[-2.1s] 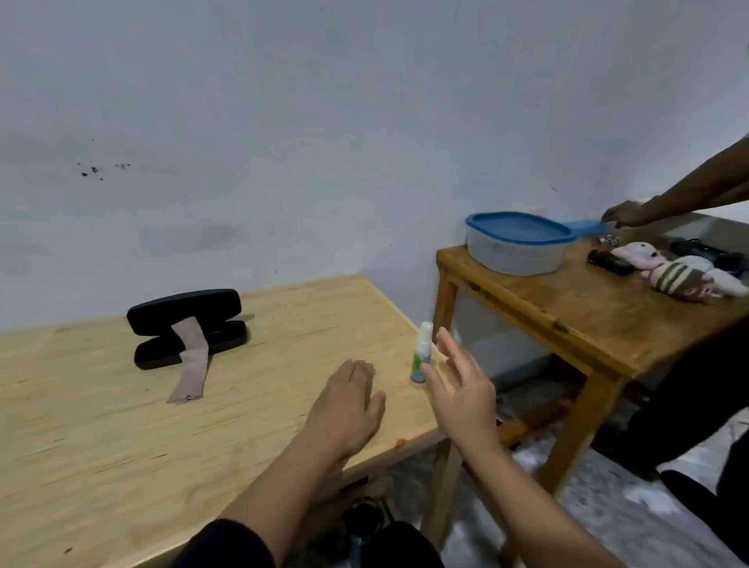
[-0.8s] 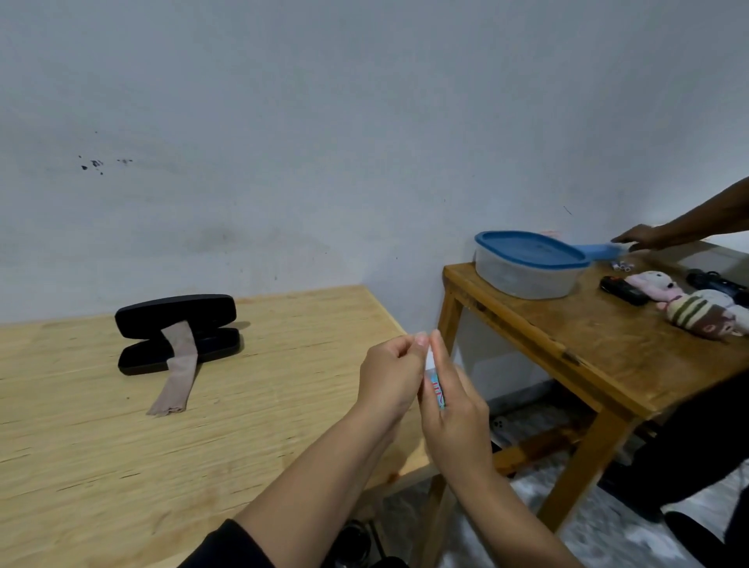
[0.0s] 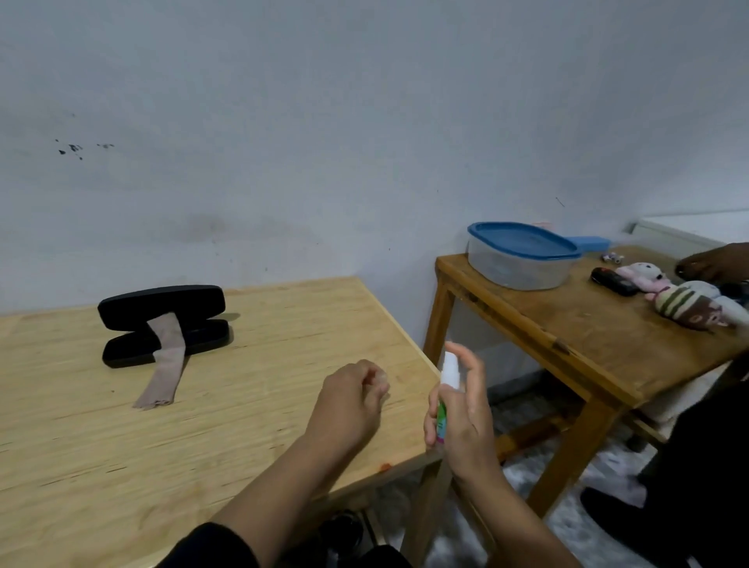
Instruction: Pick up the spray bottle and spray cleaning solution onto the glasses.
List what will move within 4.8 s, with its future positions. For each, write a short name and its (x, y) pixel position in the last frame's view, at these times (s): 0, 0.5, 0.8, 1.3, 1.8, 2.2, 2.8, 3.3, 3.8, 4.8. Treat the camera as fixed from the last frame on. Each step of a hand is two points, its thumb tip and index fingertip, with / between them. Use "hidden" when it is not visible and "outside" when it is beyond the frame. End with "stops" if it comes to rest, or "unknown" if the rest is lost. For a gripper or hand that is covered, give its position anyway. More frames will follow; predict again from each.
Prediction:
small spray bottle with green label: (447, 396) (439, 397) (417, 379) (267, 372) outside outside outside outside outside outside
clear-framed glasses: hidden hidden outside outside outside outside outside outside (10, 381) (19, 350)
left hand: (385, 378)/(387, 376) (385, 379)/(375, 363) (339, 350)/(322, 334) (112, 340)/(106, 347) outside outside outside outside outside outside
right hand: (442, 381)/(437, 346) (432, 376)/(430, 348) (412, 359)/(408, 335) (269, 348)/(254, 316) (4, 416)/outside outside outside outside outside outside

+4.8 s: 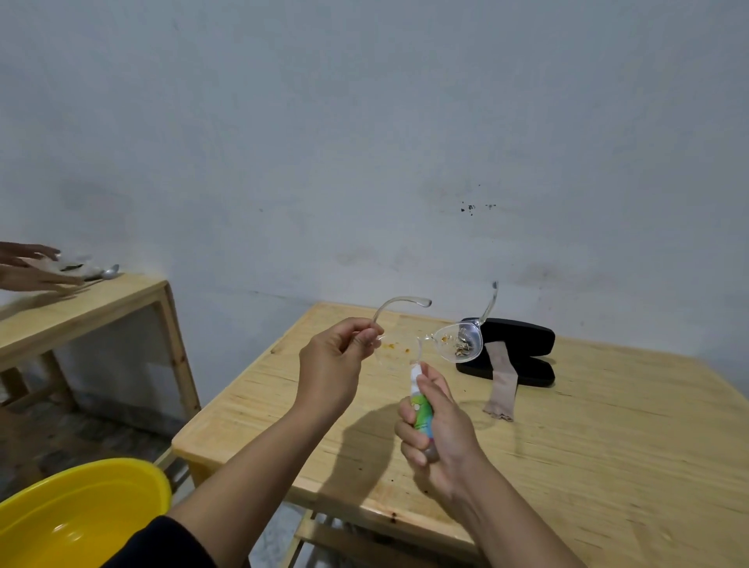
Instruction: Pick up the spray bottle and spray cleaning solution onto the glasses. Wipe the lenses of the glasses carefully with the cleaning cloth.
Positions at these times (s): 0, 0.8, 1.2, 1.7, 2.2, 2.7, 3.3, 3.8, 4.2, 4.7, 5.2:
small spray bottle with green label: (423, 410) (733, 432) outside outside outside stops
clear-framed glasses: (424, 341) (520, 353) (620, 375) (652, 381) (606, 346) (454, 332) (372, 338) (382, 340) (401, 346) (415, 355) (498, 373)
left hand: (370, 328)/(382, 333) (466, 332)/(477, 335) (560, 347)/(573, 351) (591, 352)/(610, 355) (553, 320)/(564, 322) (407, 313)/(418, 316) (333, 323)/(343, 325) (345, 324)/(352, 325) (364, 331)/(373, 331) (375, 339)/(385, 338) (452, 358)/(464, 361)
right hand: (416, 374)/(410, 360) (729, 401)/(742, 369) outside outside outside (563, 401)/(570, 372) (490, 357)/(492, 348) (486, 354)/(480, 349) (502, 388)/(492, 374) (503, 365)/(494, 368) (526, 369)/(522, 365)

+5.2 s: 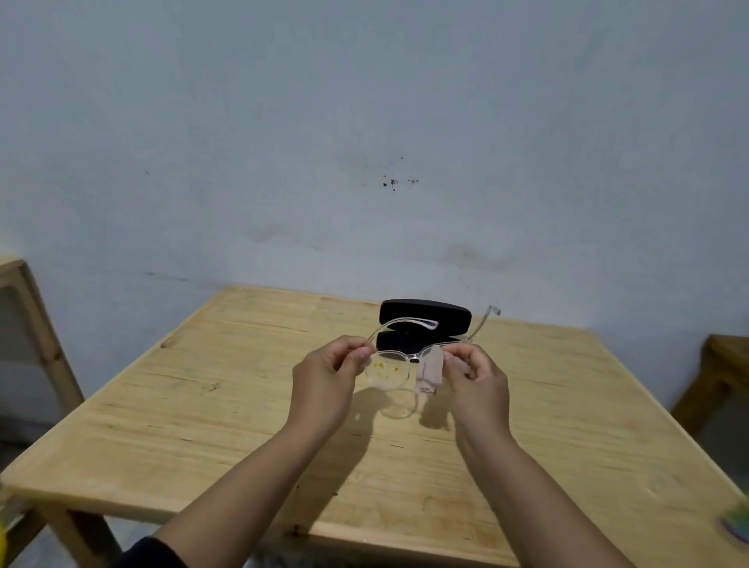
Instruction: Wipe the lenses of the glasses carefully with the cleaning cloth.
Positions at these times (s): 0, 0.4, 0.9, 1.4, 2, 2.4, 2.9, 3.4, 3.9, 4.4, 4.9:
clear-framed glasses: (414, 360) (420, 369) (420, 372) (429, 374) (435, 372) (440, 373) (446, 375) (455, 382) (435, 383) (431, 376) (442, 374)
pinkish-beige cleaning cloth: (432, 369) (434, 371) (433, 377) (450, 382) (450, 380) (463, 377) (466, 385) (477, 387) (444, 395) (465, 390) (478, 377)
left hand: (366, 346)/(378, 349) (372, 351)/(382, 355) (367, 349)/(380, 352) (377, 354)/(390, 356) (383, 353)/(397, 353) (387, 355)/(399, 355) (390, 351)/(404, 352) (403, 366)/(413, 357) (386, 354)/(395, 348) (374, 361)/(387, 354) (384, 363)/(395, 358)
right hand: (443, 353)/(438, 349) (452, 361)/(454, 357) (439, 376)/(435, 381) (458, 374)/(463, 364) (468, 377)/(456, 365) (472, 375)/(480, 361) (480, 389)/(465, 384) (493, 379)/(491, 373) (455, 397)/(446, 392) (479, 389)/(475, 380) (487, 376)/(493, 370)

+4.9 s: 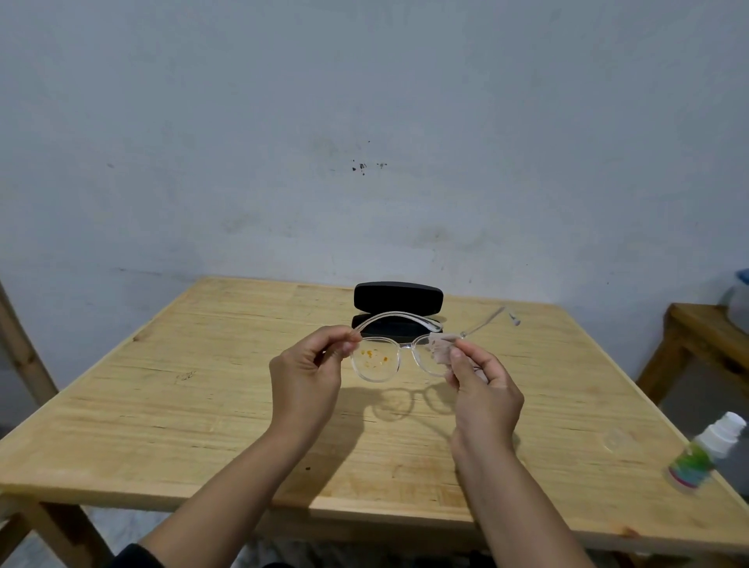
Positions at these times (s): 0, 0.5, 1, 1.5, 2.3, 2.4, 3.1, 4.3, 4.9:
clear-framed glasses: (406, 348) (414, 349) (422, 350) (413, 348) (399, 354) (392, 355) (420, 352) (410, 351) (389, 361)
pinkish-beige cleaning cloth: (444, 350) (452, 352) (440, 352) (436, 352) (417, 363) (407, 374) (454, 358) (438, 358) (401, 384)
left hand: (351, 340)/(360, 335) (354, 344)/(367, 337) (364, 341)/(374, 335) (358, 335)/(365, 331) (347, 337)/(354, 330) (341, 333)/(347, 326) (353, 350)/(368, 342) (352, 342)/(363, 336) (334, 331)/(344, 327)
right hand: (451, 348)/(455, 341) (464, 345)/(465, 333) (441, 350)/(442, 342) (437, 358)/(445, 342) (415, 367)/(407, 358) (411, 377)/(399, 374) (453, 347)/(461, 330) (431, 346)/(435, 347) (409, 385)/(402, 390)

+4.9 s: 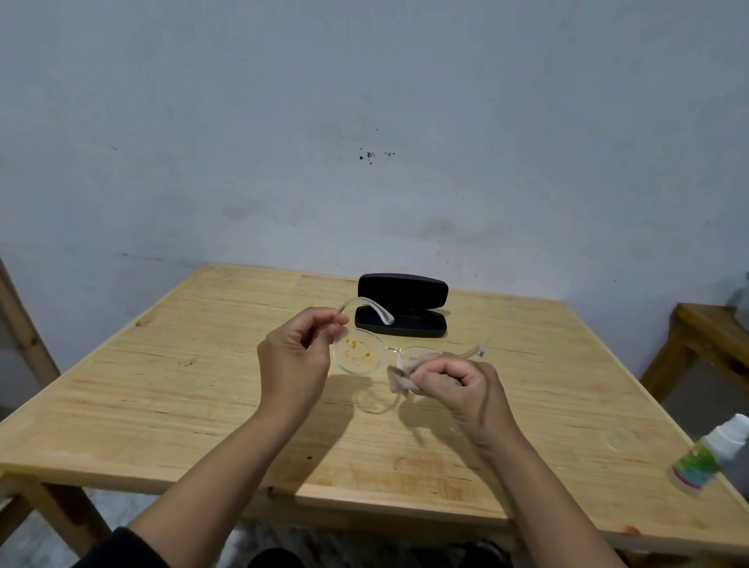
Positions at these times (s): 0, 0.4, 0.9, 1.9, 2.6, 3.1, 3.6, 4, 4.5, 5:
clear-framed glasses: (393, 353) (401, 355) (420, 348) (431, 345) (415, 344) (420, 347) (401, 354) (425, 349) (415, 352) (391, 340)
pinkish-beige cleaning cloth: (405, 376) (440, 363) (429, 344) (465, 343) (440, 349) (434, 354) (421, 396) (464, 362) (427, 372) (453, 379)
left hand: (338, 321)/(349, 318) (346, 337)/(355, 333) (360, 342)/(372, 336) (365, 344)/(380, 340) (356, 332)/(366, 329) (365, 334)/(375, 331) (348, 324)/(357, 320) (361, 339)/(375, 336) (353, 333)/(365, 327) (333, 324)/(343, 319)
right hand: (413, 377)/(406, 382) (453, 354)/(449, 355) (437, 340)/(434, 332) (468, 330)/(470, 324) (451, 341)/(456, 330) (437, 351)/(438, 341) (427, 385)/(418, 389) (474, 353)/(473, 343) (437, 365)/(424, 361) (455, 377)/(448, 368)

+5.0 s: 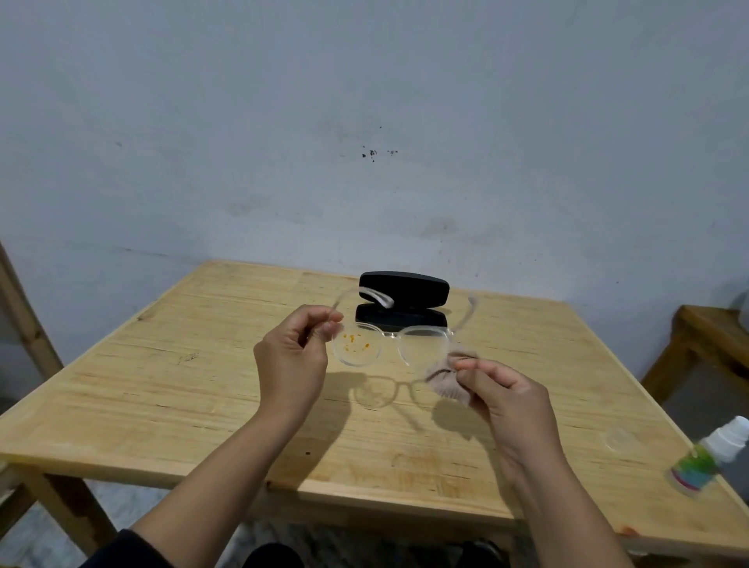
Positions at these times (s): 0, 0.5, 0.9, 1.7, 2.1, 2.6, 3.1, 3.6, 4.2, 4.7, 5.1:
clear-framed glasses: (391, 337) (403, 328) (430, 339) (431, 346) (413, 353) (429, 338) (419, 344) (427, 335) (417, 332) (411, 335) (412, 336)
pinkish-beige cleaning cloth: (453, 377) (415, 376) (400, 357) (394, 365) (372, 380) (401, 357) (384, 370) (408, 351) (394, 351) stops
left hand: (333, 321)/(343, 316) (347, 325)/(356, 318) (371, 345)/(382, 337) (372, 350)/(389, 345) (352, 343)/(366, 337) (376, 358)/(390, 354) (361, 343)/(373, 337) (371, 351)/(385, 343) (360, 340)/(370, 335) (353, 339)/(361, 334) (351, 341)/(361, 335)
right hand: (454, 375)/(448, 366) (413, 368)/(419, 355) (408, 350)/(412, 337) (403, 348)/(396, 339) (368, 367)/(364, 386) (416, 350)/(406, 333) (394, 361)/(382, 345) (408, 355)/(414, 342) (398, 353)/(407, 346) (382, 357)/(398, 344) (385, 361)/(399, 338)

